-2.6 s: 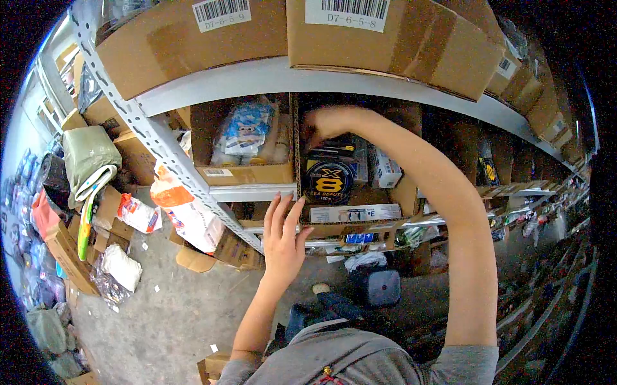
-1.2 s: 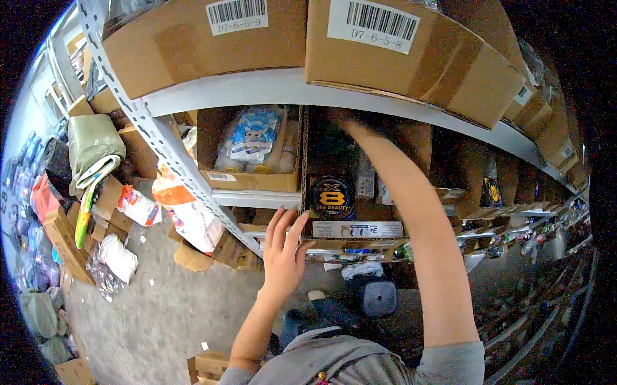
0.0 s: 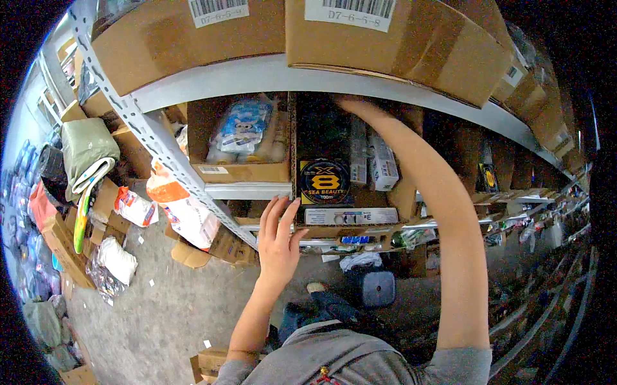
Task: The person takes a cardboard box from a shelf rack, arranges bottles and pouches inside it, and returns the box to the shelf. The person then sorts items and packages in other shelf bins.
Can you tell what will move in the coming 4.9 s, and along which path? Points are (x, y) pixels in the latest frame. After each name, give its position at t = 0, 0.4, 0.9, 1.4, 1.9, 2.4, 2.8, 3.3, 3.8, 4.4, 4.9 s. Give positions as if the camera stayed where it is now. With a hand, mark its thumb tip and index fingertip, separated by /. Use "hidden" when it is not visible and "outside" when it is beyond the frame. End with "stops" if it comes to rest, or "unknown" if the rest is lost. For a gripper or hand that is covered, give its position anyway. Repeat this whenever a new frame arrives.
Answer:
green bottle: hidden hidden (360, 140) (315, 136) (315, 127) stops
right hand: (322, 91)/(323, 76) (314, 92)/(319, 73) (382, 141)/(378, 118) (315, 122)/(308, 106) (334, 85)/(329, 76) (316, 88)/(323, 69) (324, 101)/(326, 73) (344, 139)/(342, 119) (327, 99)/(333, 74) (332, 102)/(337, 76) (352, 104)/(359, 75)

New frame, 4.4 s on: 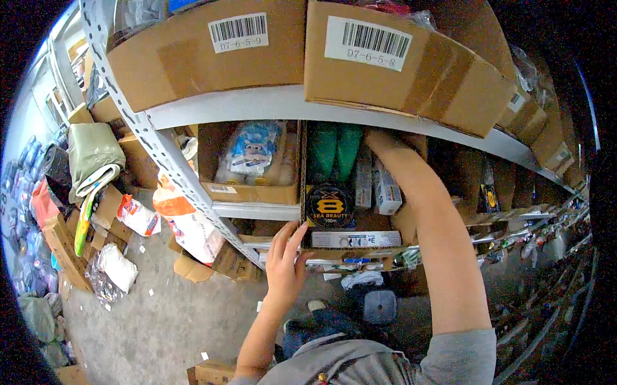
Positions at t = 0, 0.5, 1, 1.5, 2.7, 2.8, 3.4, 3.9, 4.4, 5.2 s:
white and blue toothpaste box: (387, 188) (387, 188) (387, 188) (387, 188) (385, 198) (385, 197) (408, 222) (355, 234) stops
gray plastic-wrapped pack: (363, 180) (363, 180) (363, 180) (363, 180) (363, 180) (363, 180) (363, 180) (363, 180) (375, 184) (372, 169)
left hand: (308, 253)/(303, 227) (306, 252)/(302, 225) (308, 251)/(304, 226) (314, 254)/(312, 244) (322, 258)/(319, 239) (322, 260)/(319, 241) (315, 254)/(313, 234) (315, 254)/(301, 226) (316, 253)/(316, 229) (317, 253)/(305, 225)
right hand: (341, 127)/(346, 100) (360, 131)/(367, 102) (357, 120)/(360, 99) (345, 110)/(345, 88) (388, 214)/(375, 178) (388, 208)/(373, 180) (447, 243)/(447, 202) (401, 248)/(391, 219) (387, 192)/(383, 182) (377, 200)/(376, 198)

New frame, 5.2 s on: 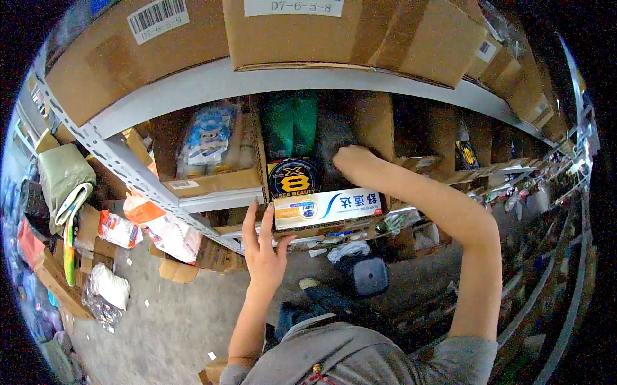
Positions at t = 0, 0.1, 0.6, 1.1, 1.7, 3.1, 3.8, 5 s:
open cardboard bin box: (326, 166) (325, 165) (325, 166) (315, 145) (310, 137) stops
gray plastic-wrapped pack: (335, 138) (336, 136) (342, 122) (342, 122) (342, 122) (342, 122) hidden hidden
black and yellow fishing line box: (467, 154) (467, 154) (467, 154) (467, 154) (467, 154) (473, 147) (296, 106) hidden
black and yellow fishing line box: hidden hidden hidden hidden hidden hidden (473, 163) (459, 155)
left hand: (289, 234)/(269, 208) (289, 235)/(267, 208) (287, 233)/(232, 216) (281, 181)/(230, 167) (288, 215)/(257, 201) (340, 271)/(316, 266) unknown
right hand: (345, 169)/(345, 167) (346, 166)/(345, 165) (354, 237)/(347, 223) (340, 186)/(328, 170) (345, 201)/(341, 181) (466, 160)/(483, 139) (284, 122)/(304, 91) (458, 165)/(475, 142)

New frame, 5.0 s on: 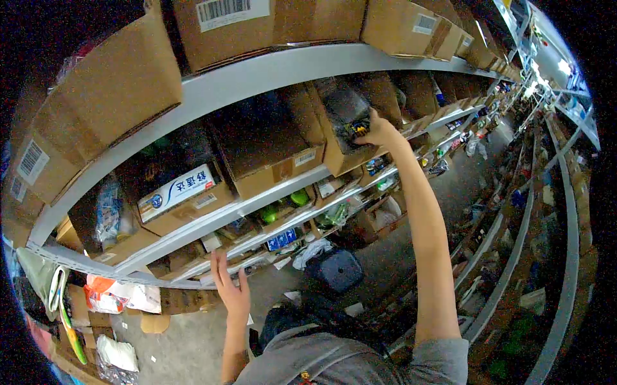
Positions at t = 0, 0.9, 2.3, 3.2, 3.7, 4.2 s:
black and yellow fishing line box: (357, 130) (147, 173) (151, 162) hidden hidden hidden
left hand: (238, 270)/(223, 255) (235, 293)/(215, 280) (270, 280)/(259, 265) (282, 277)/(273, 264) (266, 266)/(260, 253) (278, 251)/(273, 238)
right hand: (358, 141)/(375, 107) (142, 188)/(165, 152) (323, 172)/(320, 161) (359, 153)/(371, 143) (356, 156)/(370, 143) (361, 156)/(370, 142)

